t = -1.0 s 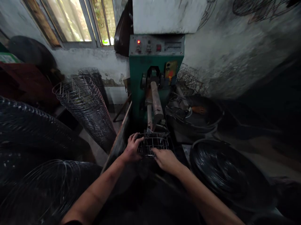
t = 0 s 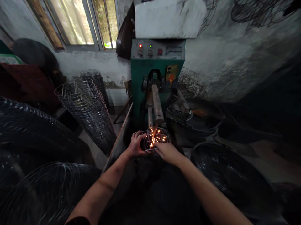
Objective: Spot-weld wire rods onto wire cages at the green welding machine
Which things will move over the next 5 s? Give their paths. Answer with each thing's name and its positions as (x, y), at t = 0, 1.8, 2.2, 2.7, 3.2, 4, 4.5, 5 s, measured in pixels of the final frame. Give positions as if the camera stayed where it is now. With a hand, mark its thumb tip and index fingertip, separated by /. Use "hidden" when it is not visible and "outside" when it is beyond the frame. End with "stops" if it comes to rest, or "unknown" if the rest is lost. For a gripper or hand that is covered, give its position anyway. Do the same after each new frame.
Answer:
round wire cage: (155, 141) (150, 134) (146, 144) (151, 149) (153, 145) (154, 143) (153, 139) (152, 135)
left hand: (150, 154)/(146, 136) (141, 147)/(132, 127) (138, 153)/(132, 132) (142, 155)/(139, 145) (147, 156)/(140, 145) (147, 150)/(140, 142) (148, 145)/(140, 136) (147, 139)/(139, 129)
right hand: (156, 151)/(153, 147) (166, 164)/(159, 160) (151, 156)/(147, 147) (159, 158)/(153, 153) (159, 154)/(153, 150) (164, 150)/(160, 147) (169, 161)/(165, 157) (170, 159)/(175, 161)

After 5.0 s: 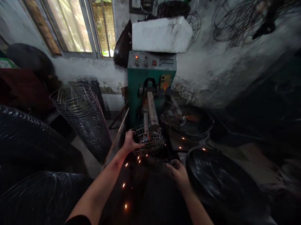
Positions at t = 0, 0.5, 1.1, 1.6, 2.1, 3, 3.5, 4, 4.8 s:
round wire cage: (148, 140) (146, 139) (148, 152) (150, 151) (151, 147) (149, 142) (148, 140) (144, 140) (149, 153)
short wire rods: hidden hidden hidden hidden hidden (161, 157) (160, 161) (160, 173) hidden
left hand: (143, 144)/(135, 134) (138, 150)/(129, 132) (138, 162)/(138, 144) (142, 162)/(140, 141) (144, 159)/(142, 139) (143, 147)/(139, 130) (142, 147)/(137, 127) (136, 148)/(127, 130) (140, 163)/(139, 143)
right hand: (166, 163)/(171, 165) (171, 169)/(165, 167) (151, 163)/(148, 161) (152, 158)/(148, 154) (154, 155)/(150, 152) (160, 157)/(157, 155) (162, 164)/(157, 156) (159, 177)/(153, 167) (151, 161)/(146, 157)

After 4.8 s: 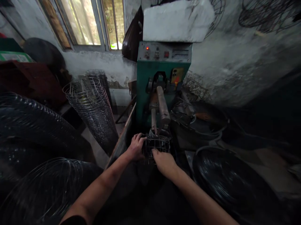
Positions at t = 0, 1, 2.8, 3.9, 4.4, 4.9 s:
left hand: (147, 158)/(146, 138) (153, 153)/(151, 134) (151, 151)/(151, 137) (150, 156)/(147, 138) unknown
right hand: (159, 157)/(153, 152) (160, 151)/(156, 146) outside unknown

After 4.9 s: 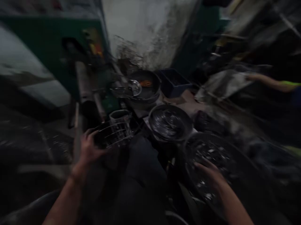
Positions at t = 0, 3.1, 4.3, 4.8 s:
round wire cage: (112, 134) (107, 127) (105, 123) (105, 123)
left hand: (107, 146)/(98, 131) (107, 141)/(96, 126) (101, 128)/(91, 114) (100, 134)/(83, 115)
right hand: (192, 161)/(194, 163) (109, 137)/(107, 136) (125, 138)/(125, 137) (130, 134)/(130, 134)

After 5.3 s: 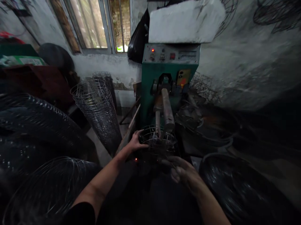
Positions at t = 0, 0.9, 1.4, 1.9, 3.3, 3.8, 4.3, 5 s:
round wire cage: (156, 140) (163, 152) (163, 148) (160, 148) (158, 141) (159, 145) (160, 151) (163, 154)
left hand: (148, 147)/(144, 131) (156, 164)/(153, 145) (158, 159)/(155, 141) (158, 155)/(155, 137) (145, 150)/(140, 127) unknown
right hand: (173, 167)/(166, 159) (163, 164)/(158, 160) (163, 158)/(159, 155) (165, 157)/(160, 149) unknown

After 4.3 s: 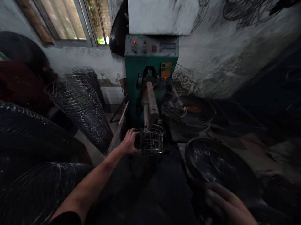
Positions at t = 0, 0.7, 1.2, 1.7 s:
left hand: (140, 151)/(139, 133) (144, 153)/(143, 136) (145, 149)/(143, 132) (144, 144)/(142, 129)
right hand: (206, 186)/(199, 186) (153, 151)/(150, 149) (153, 146)/(150, 143) (155, 148)/(151, 144)

